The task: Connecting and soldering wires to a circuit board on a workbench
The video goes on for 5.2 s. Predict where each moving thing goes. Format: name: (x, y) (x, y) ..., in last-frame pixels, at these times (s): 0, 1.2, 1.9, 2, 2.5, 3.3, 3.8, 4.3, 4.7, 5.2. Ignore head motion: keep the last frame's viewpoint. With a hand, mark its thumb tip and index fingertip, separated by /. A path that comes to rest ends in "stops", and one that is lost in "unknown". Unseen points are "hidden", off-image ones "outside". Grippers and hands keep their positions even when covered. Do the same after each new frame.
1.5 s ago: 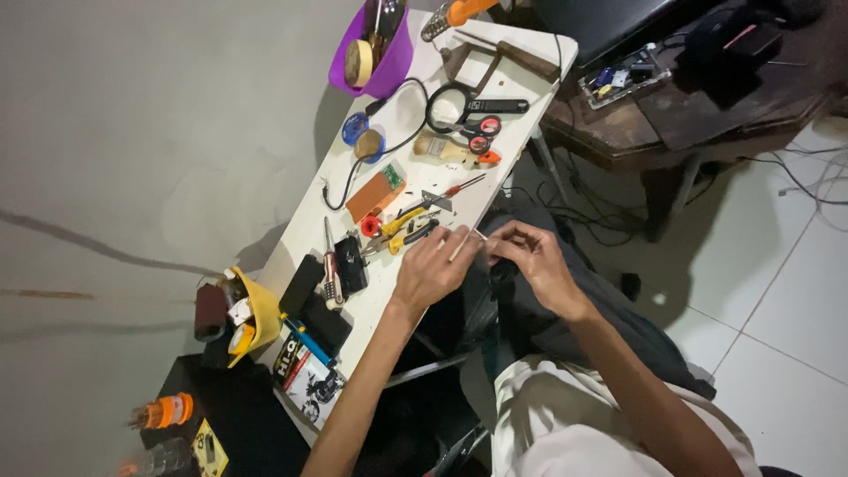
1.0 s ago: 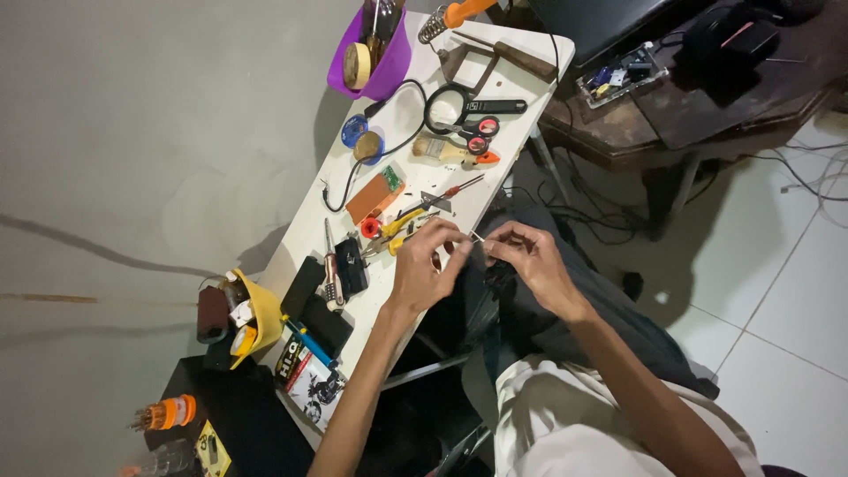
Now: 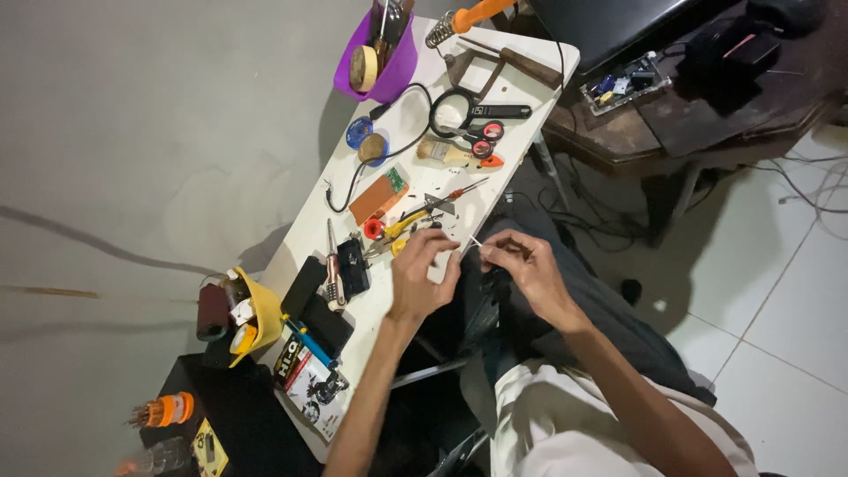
coiled black cable: (494, 281) (493, 264) (483, 279) (483, 282) (478, 280) stops
left hand: (461, 252)/(461, 245) (477, 237)/(481, 234) (487, 242)/(485, 237) (486, 243)/(484, 236) (475, 244)/(476, 238) stops
right hand: (477, 250)/(476, 248) (501, 231)/(499, 225) (488, 242)/(482, 237) (487, 244)/(482, 241) (501, 242)/(499, 211) (495, 246)/(493, 205) (493, 251)/(476, 256) (490, 243)/(481, 209) (481, 239)/(474, 235) (484, 248)/(472, 239)

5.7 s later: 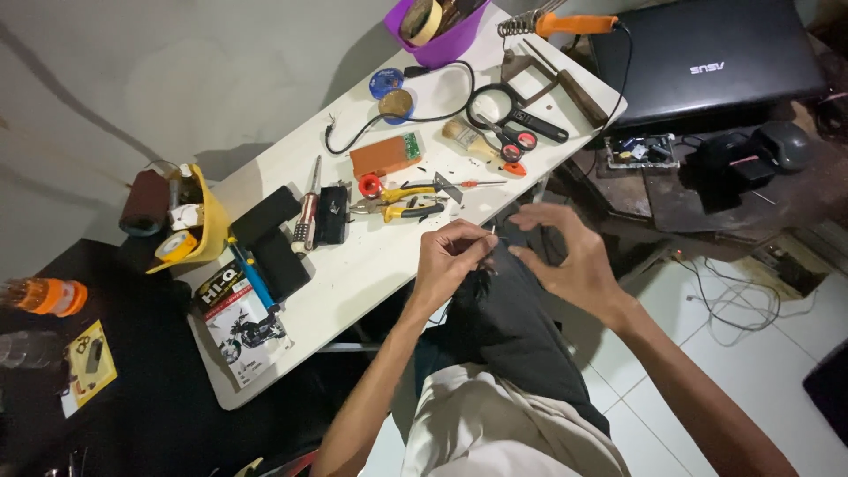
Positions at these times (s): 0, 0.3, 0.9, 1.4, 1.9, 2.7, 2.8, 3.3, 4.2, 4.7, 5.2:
coiled black cable: (481, 280) (481, 281) (480, 281) (477, 282) (459, 281) (401, 254) (426, 251) (449, 253) (449, 258) stops
red and black scissors: (509, 140) (509, 140) (509, 140) (509, 140) (509, 140) (505, 140) (508, 139) (495, 227) (479, 248) stops
left hand: (499, 241)/(498, 236) (500, 243)/(503, 238) (498, 243)/(498, 240) (495, 240)/(495, 235) (476, 238)/(478, 241) (404, 201)/(402, 205) (429, 201)/(427, 208) (458, 201)/(456, 210) (472, 212)/(471, 212) (474, 213)/(473, 215) (475, 210)/(474, 218)
right hand: (514, 244)/(521, 205) (507, 244)/(500, 245) (507, 246)/(496, 243) (508, 256)/(522, 206) (498, 233)/(499, 204) (510, 152)/(514, 133) (513, 152)/(517, 131) (492, 243)/(492, 215) (459, 261)/(466, 251) stops

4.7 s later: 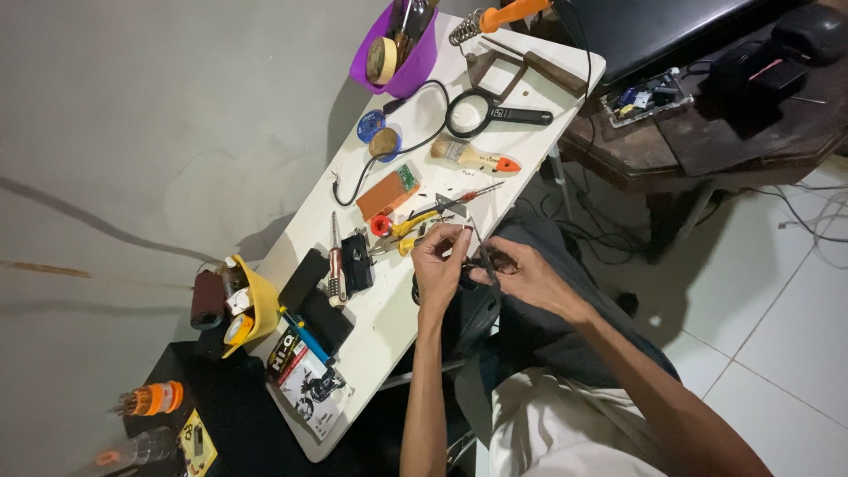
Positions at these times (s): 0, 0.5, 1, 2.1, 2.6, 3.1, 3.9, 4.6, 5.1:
coiled black cable: (457, 281) (454, 285) (449, 287) (443, 275) (443, 276) (444, 275) (442, 275) stops
red and black scissors: (485, 258) (484, 258) (485, 260) (497, 145) (487, 146) stops
left hand: (468, 229)/(468, 231) (466, 228)/(468, 235) (465, 229)/(467, 235) (439, 231)/(443, 235) (443, 232)/(443, 230) (440, 231)/(442, 233) (437, 231)/(439, 234) stops
right hand: (470, 276)/(476, 262) (471, 273)/(476, 263) (470, 275)/(478, 262) (503, 171)/(497, 125) (494, 162)/(492, 138) (478, 173)/(471, 169) (446, 235)/(451, 217) (444, 231)/(446, 236) (449, 234)/(449, 226)

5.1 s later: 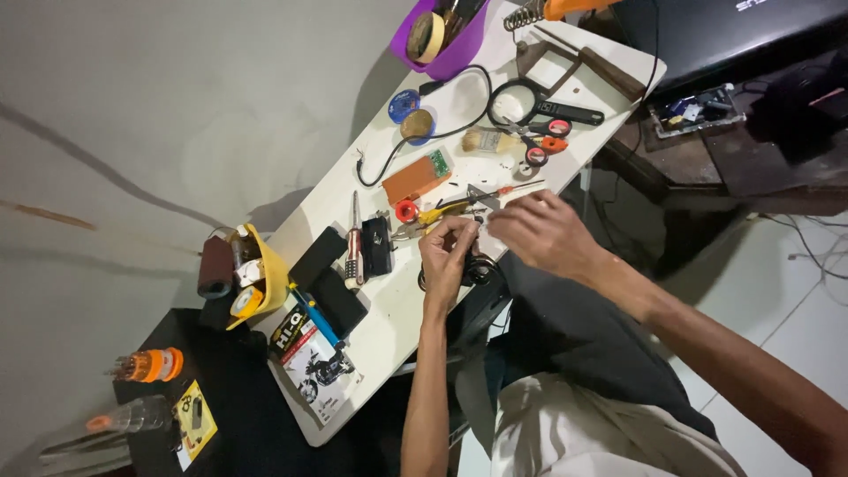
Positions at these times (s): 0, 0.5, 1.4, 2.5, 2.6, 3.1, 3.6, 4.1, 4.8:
right hand: (494, 227)/(496, 218) (485, 228)/(490, 207) (491, 237)/(495, 236) (490, 227)/(495, 229) (492, 235)/(494, 239) (490, 224)/(490, 227) (491, 230)/(495, 231) (494, 228)/(498, 226) (510, 226)/(505, 221)

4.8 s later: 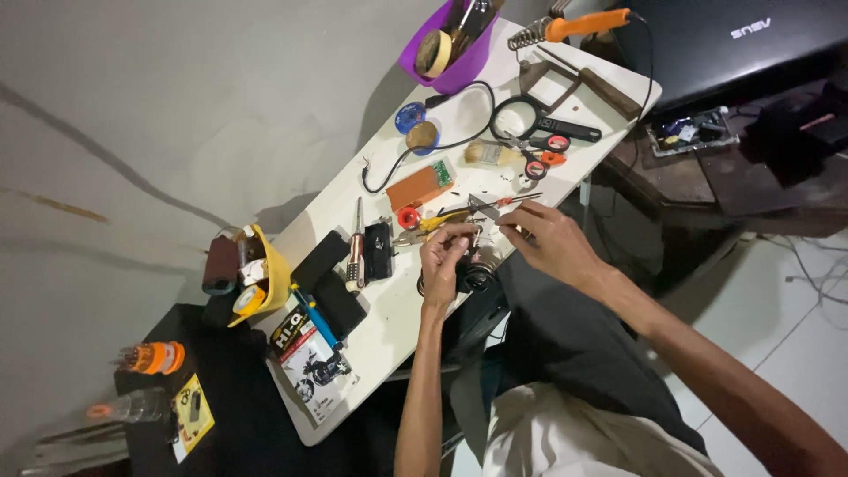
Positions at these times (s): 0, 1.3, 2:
coiled black cable: (473, 276) (460, 276) (448, 268)
left hand: (465, 233)/(472, 225) (451, 223)/(454, 224) (447, 189)/(426, 157)
right hand: (506, 233)/(501, 228) (463, 254)/(465, 238) (468, 247)/(468, 236)

